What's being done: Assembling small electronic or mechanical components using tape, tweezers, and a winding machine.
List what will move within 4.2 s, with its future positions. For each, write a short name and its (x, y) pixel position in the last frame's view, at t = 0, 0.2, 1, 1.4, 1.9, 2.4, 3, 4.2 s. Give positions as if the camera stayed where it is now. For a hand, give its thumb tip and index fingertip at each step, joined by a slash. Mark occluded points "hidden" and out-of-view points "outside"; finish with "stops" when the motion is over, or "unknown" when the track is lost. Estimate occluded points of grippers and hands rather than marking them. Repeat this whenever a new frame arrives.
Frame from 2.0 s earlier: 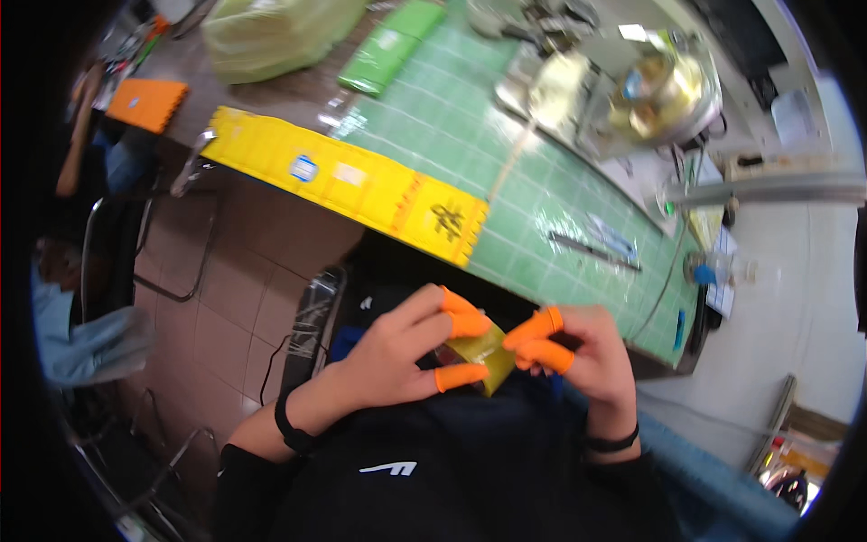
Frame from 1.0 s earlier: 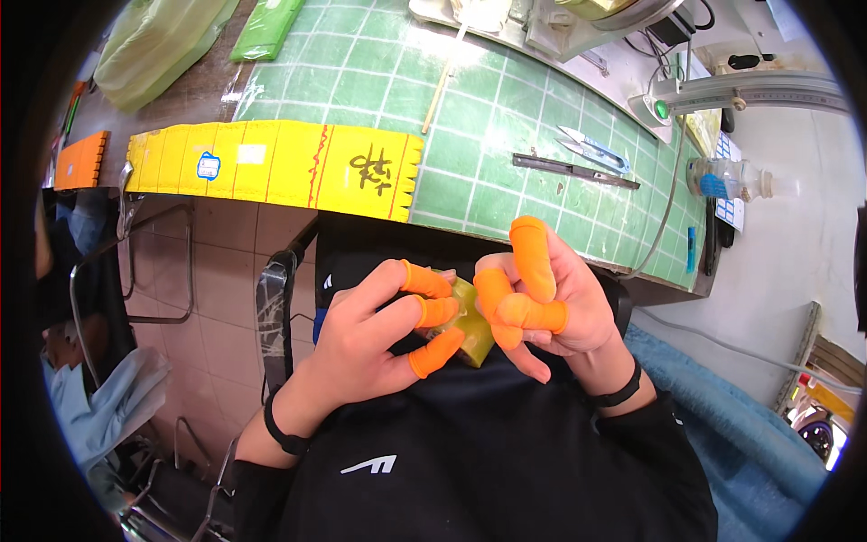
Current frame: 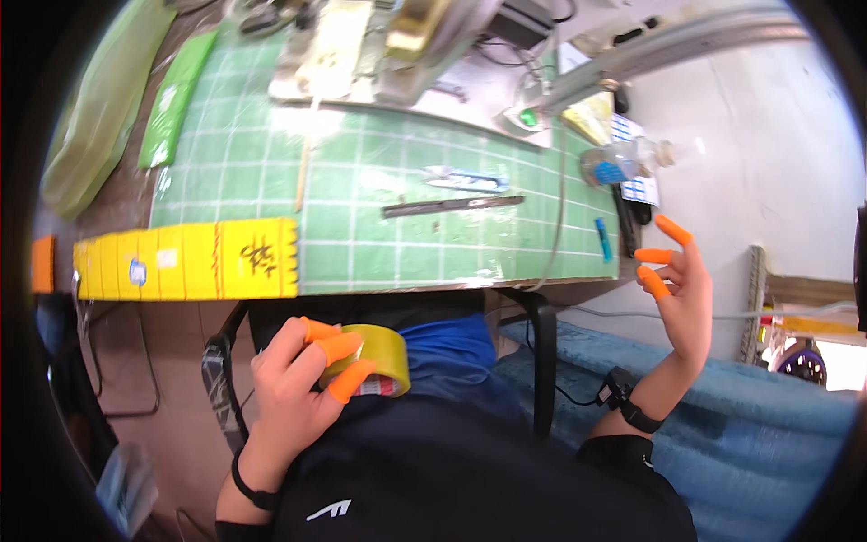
roll of yellowish clear tape: (368, 360) (381, 353) (407, 383) (790, 202) (607, 167) stops
left hand: (367, 367)/(351, 343) (386, 365)/(382, 332) (386, 377)/(402, 365) (356, 355)/(337, 312) (358, 349)/(350, 311) (350, 346)/(338, 303) (548, 296)/(546, 252) (396, 357)/(382, 285)
right hand: (649, 262)/(666, 224) (657, 287)/(664, 263) (467, 461)/(368, 290) (788, 208)/(801, 189) (605, 160)/(683, 169) (697, 277)/(698, 219) (569, 340)/(575, 300) (728, 540)/(717, 535)

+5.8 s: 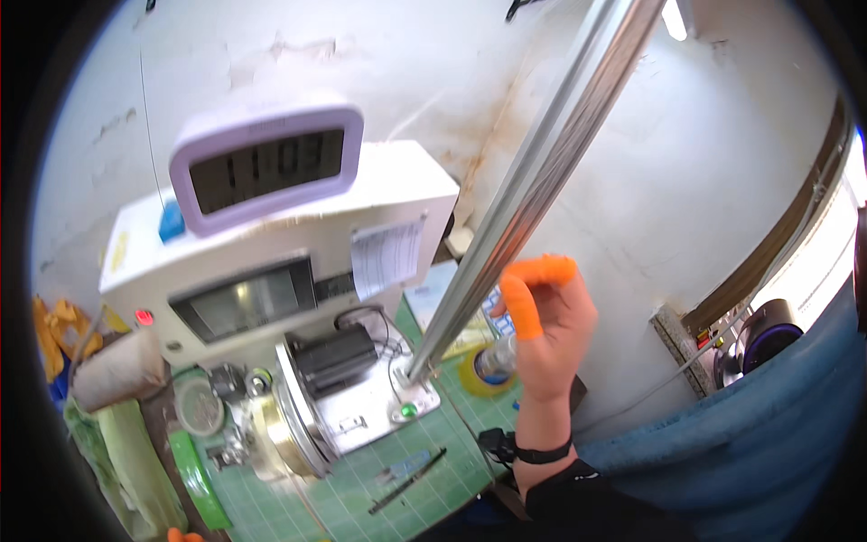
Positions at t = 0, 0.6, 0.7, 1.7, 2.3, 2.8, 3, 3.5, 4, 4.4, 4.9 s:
left hand: outside/(173, 531) (209, 529)/(195, 512) (209, 531)/(195, 513) (203, 534)/(190, 516) (204, 529)/(193, 509) (210, 523)/(198, 507) (208, 522)/(196, 505) outside/(201, 538) outside outside (171, 410)/(163, 399)
right hand: (503, 283)/(517, 276) (557, 140)/(585, 122) (564, 144)/(579, 129) (725, 184)/(702, 155) (766, 194)/(745, 163) (769, 121)/(751, 91) unknown

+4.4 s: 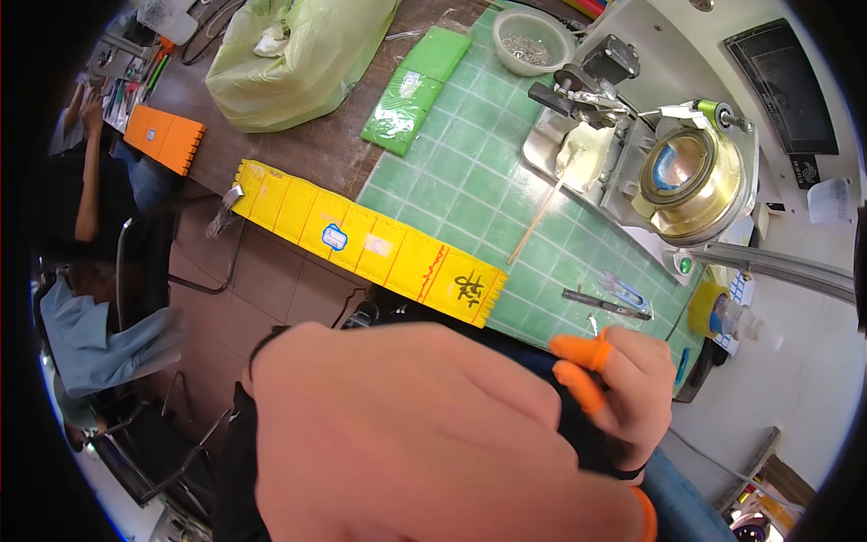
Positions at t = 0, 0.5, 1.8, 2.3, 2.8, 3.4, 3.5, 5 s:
left hand: (484, 438)/(476, 333) (526, 5)/outside (520, 20)/(537, 18) (526, 253)/(562, 226) (569, 260)/(584, 230) (578, 79)/(589, 71) (595, 79)/(605, 73) (564, 121)/(590, 102)
right hand: (551, 374)/(569, 349) (548, 306)/(548, 276) (553, 306)/(560, 284) (545, 258)/(554, 232) (596, 263)/(614, 262) (593, 165)/(592, 136) (613, 150)/(608, 124) (596, 122)/(611, 121)

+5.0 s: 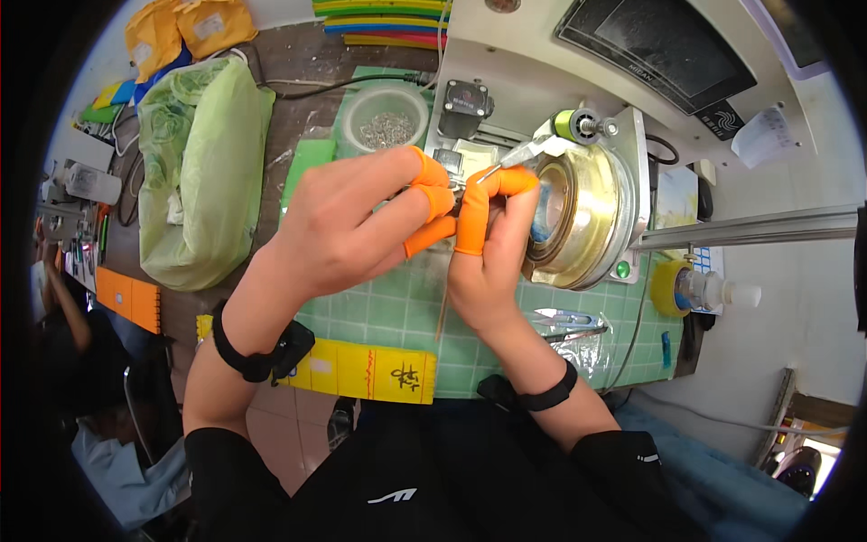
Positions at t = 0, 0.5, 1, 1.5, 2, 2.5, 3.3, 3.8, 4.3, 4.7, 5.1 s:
left hand: (421, 218)/(432, 195) (419, 231)/(429, 207) (417, 225)/(431, 206) (383, 232)/(389, 191) (357, 246)/(351, 238) (368, 254)/(365, 246) (502, 471)/(498, 437) (721, 464)/(710, 409) (829, 364)/(803, 353) (837, 371)/(805, 359) (835, 374)/(806, 353)
right hand: (459, 197)/(474, 188) (455, 206)/(470, 197) (498, 201)/(474, 185) (487, 263)/(454, 280) (592, 338)/(552, 364) (726, 282)/(742, 277) (821, 325)/(826, 306) (803, 341)/(812, 320) (793, 400)/(775, 376) (815, 425)/(768, 391) (743, 409)/(759, 389)

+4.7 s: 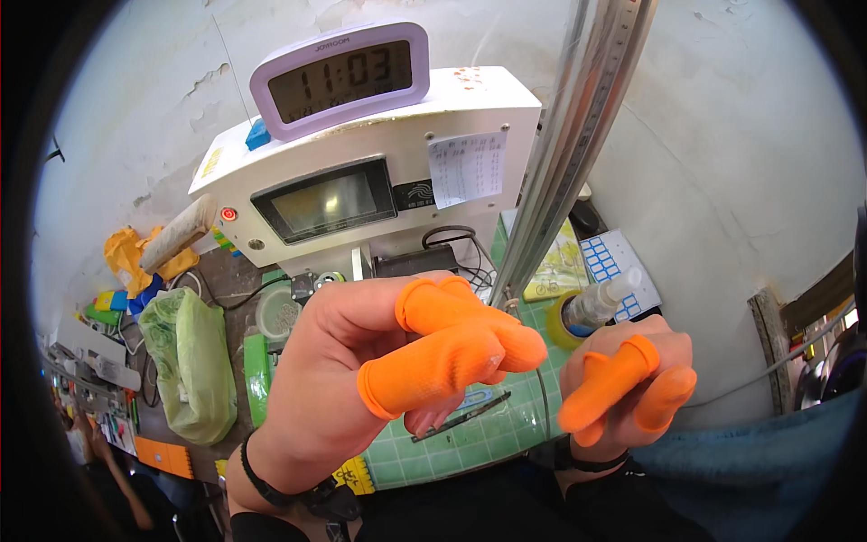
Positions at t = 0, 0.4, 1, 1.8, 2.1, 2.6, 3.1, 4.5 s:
left hand: (469, 354)/(491, 353) (442, 363)/(463, 352) (449, 315)/(457, 319) (348, 393)/(335, 383) (303, 423)/(290, 403) (313, 355)/(307, 329) (342, 346)/(336, 337) (262, 364)/(263, 352)
right hand: (689, 397)/(562, 395) (459, 430)/(467, 406) (640, 469)/(552, 433) (468, 346)/(458, 339) (488, 339)/(489, 331) (400, 333)/(390, 321) (438, 312)/(434, 285) (426, 326)/(425, 313)

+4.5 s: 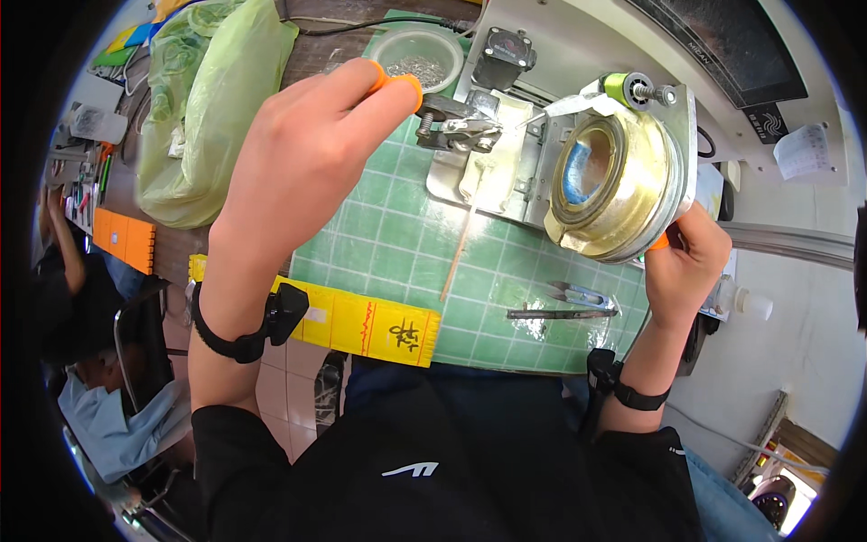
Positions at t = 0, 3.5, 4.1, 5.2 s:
left hand: (372, 119)/(397, 100) (342, 110)/(370, 80) (317, 120)/(342, 83) (395, 541)/(305, 527)
right hand: (640, 207)/(650, 194) (702, 268)/(714, 258) (706, 262)/(711, 251) (544, 377)/(579, 331)

